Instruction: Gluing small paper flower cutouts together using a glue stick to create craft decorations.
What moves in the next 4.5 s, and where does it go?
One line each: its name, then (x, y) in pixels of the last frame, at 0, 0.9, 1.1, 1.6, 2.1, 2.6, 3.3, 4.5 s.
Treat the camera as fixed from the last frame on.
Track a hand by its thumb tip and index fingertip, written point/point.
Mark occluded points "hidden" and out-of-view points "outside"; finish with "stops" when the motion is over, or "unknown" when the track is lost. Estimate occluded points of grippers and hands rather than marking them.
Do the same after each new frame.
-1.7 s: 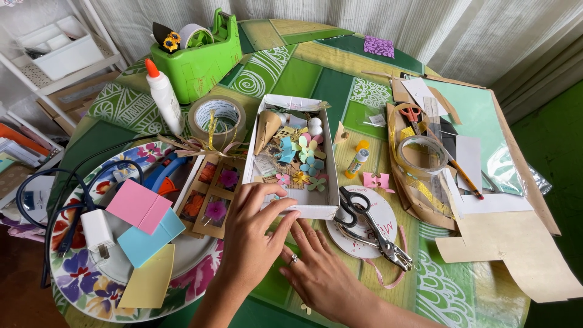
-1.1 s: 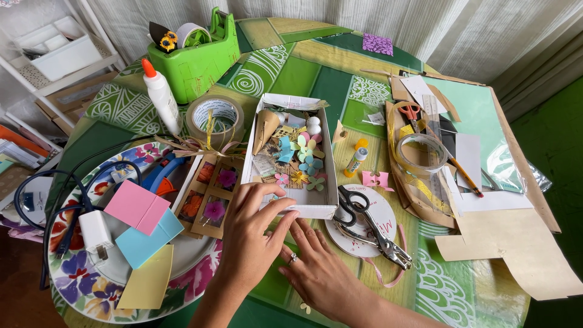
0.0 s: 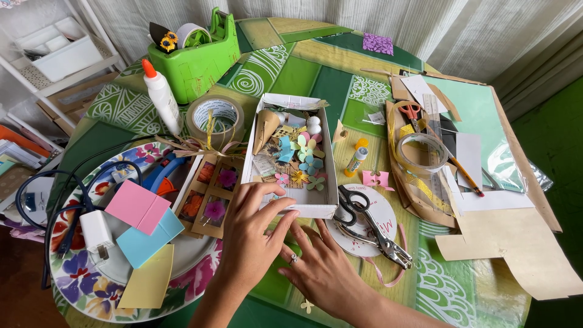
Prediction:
left hand: (294, 209)/(292, 203) (295, 209)/(292, 203) (295, 209)/(292, 203) (295, 209)/(292, 203) (295, 210)/(293, 204) (295, 210)/(293, 204) (295, 209)/(292, 201) (308, 232)/(305, 225)
right hand: (277, 271)/(277, 244) (277, 273)/(279, 245) (277, 272)/(278, 243) (277, 273)/(280, 245) (277, 274)/(276, 246) (276, 276)/(276, 246) (346, 239)/(314, 221) (343, 276)/(308, 273)

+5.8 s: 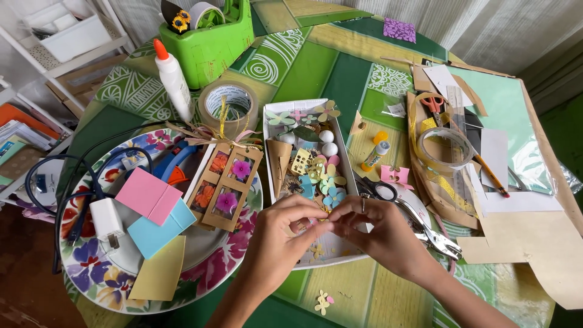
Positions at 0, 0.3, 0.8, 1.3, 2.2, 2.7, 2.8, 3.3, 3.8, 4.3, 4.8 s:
small mint green paper flower: (326, 219) (323, 213) (310, 210) (319, 211) stops
left hand: (331, 228)/(330, 219) (318, 219)/(320, 213) (308, 211)/(307, 213) (316, 212)/(317, 213) stops
right hand: (329, 229)/(325, 226) (326, 223)/(322, 218) (372, 231)/(352, 245) (363, 227)/(344, 236) (342, 220)/(338, 211) (347, 216)/(342, 221) (350, 220)/(326, 221) (483, 271)/(454, 257) (476, 320)/(449, 298) outside/(375, 287) (364, 219)/(338, 202)

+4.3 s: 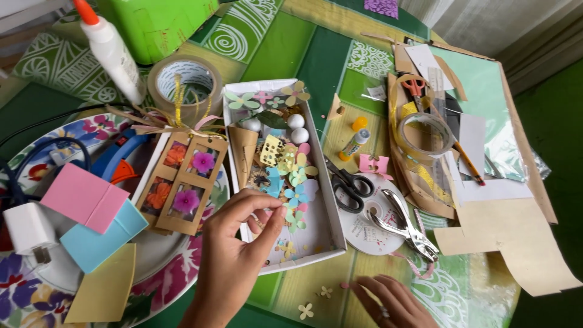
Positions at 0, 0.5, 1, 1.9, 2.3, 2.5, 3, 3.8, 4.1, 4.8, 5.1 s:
small mint green paper flower: (287, 207) (290, 209) (287, 209) (259, 194) (264, 197) (263, 198) (266, 198) (267, 197) (267, 198) (269, 197) (273, 197)
left hand: (282, 211)/(286, 214) (284, 215)/(288, 216) (280, 210)/(285, 217) (252, 199)/(257, 199) (256, 202)/(262, 207) (255, 201)/(261, 206) (259, 203)/(263, 205) (258, 202)/(267, 199) (258, 202)/(267, 202) (262, 201)/(268, 198) (271, 207)/(271, 204)
right hand: (350, 327)/(351, 283) (341, 214)/(312, 197) (291, 203)/(283, 197) (288, 238)/(285, 218) (305, 200)/(293, 196) (301, 179)/(293, 167) (296, 211)/(278, 213) (278, 208)/(289, 210) (275, 210)/(305, 208) (267, 214)/(280, 207) (299, 216)/(293, 207)

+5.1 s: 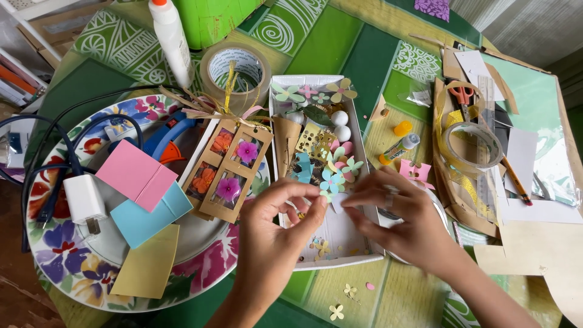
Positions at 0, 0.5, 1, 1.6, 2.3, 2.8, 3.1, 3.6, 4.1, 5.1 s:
glue stick: (400, 149) (400, 149) (400, 149) (400, 149) (400, 149) (400, 149) (400, 149) (400, 149) (400, 149) (406, 214)
small mint green paper flower: (327, 194) (366, 235) (364, 232) (367, 231) (338, 199) (340, 202) (337, 204) (333, 203) (336, 211) (345, 211)
left hand: (325, 203)/(324, 201) (362, 240)/(363, 237) (355, 233)/(359, 237) (364, 238)/(366, 235) (332, 205)/(336, 204) (336, 208)/(339, 207) (335, 206)/(337, 199) (330, 205)/(333, 206) (334, 212)/(338, 211) (342, 217)/(346, 213)
right hand: (346, 216)/(342, 206) (375, 243)/(374, 239) (373, 238)/(369, 238) (372, 236)/(365, 234) (380, 178)/(370, 160) (387, 192)/(352, 195) (381, 186)/(354, 181) (360, 168)/(337, 149) (454, 158)/(463, 117) (404, 226)/(400, 191)

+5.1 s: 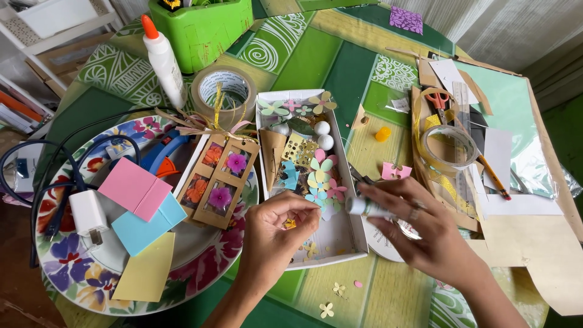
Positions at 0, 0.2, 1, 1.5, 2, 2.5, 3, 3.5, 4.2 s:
glue stick: (373, 209) (368, 221) (349, 218) (347, 216) (353, 208) (419, 149) (381, 159) stops
small mint green paper flower: (322, 210) (324, 214) (330, 217) (331, 217) (332, 217) (335, 219) (337, 220) (343, 225) (345, 224)
left hand: (320, 216)/(323, 212) (320, 216)/(324, 215) (329, 224)/(334, 222) (331, 225)/(334, 221) (331, 226)/(333, 227) (331, 225)/(336, 224) (334, 225)/(338, 222) (339, 230)/(344, 229) (339, 230)/(341, 230)
right hand: (374, 221)/(366, 188) (365, 232)/(367, 223) (369, 234)/(352, 226) (369, 242)/(352, 222) (363, 233)/(356, 219) (419, 151)/(431, 143) (378, 167)/(378, 155) (348, 233)/(341, 221) (348, 231)/(352, 227)

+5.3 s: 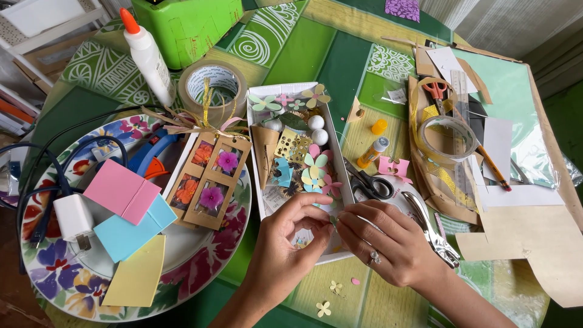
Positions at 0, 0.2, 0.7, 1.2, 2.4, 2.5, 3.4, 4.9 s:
small mint green paper flower: (333, 220) (333, 220) (336, 219) (336, 217) (326, 214) (325, 212) (305, 196) (313, 201)
left hand: (331, 232)/(334, 204) (331, 231)/(335, 206) (333, 229)/(336, 205) (331, 222)/(328, 200) (318, 212)/(313, 217) (317, 210)/(313, 220) (301, 198)/(294, 221) (309, 208)/(312, 208)
right hand: (341, 238)/(340, 228) (343, 242)/(339, 228) (344, 241)/(340, 225) (359, 222)/(357, 198) (336, 218)/(332, 208) (340, 218)/(334, 208) (317, 295)/(309, 301) (343, 121)/(342, 118)

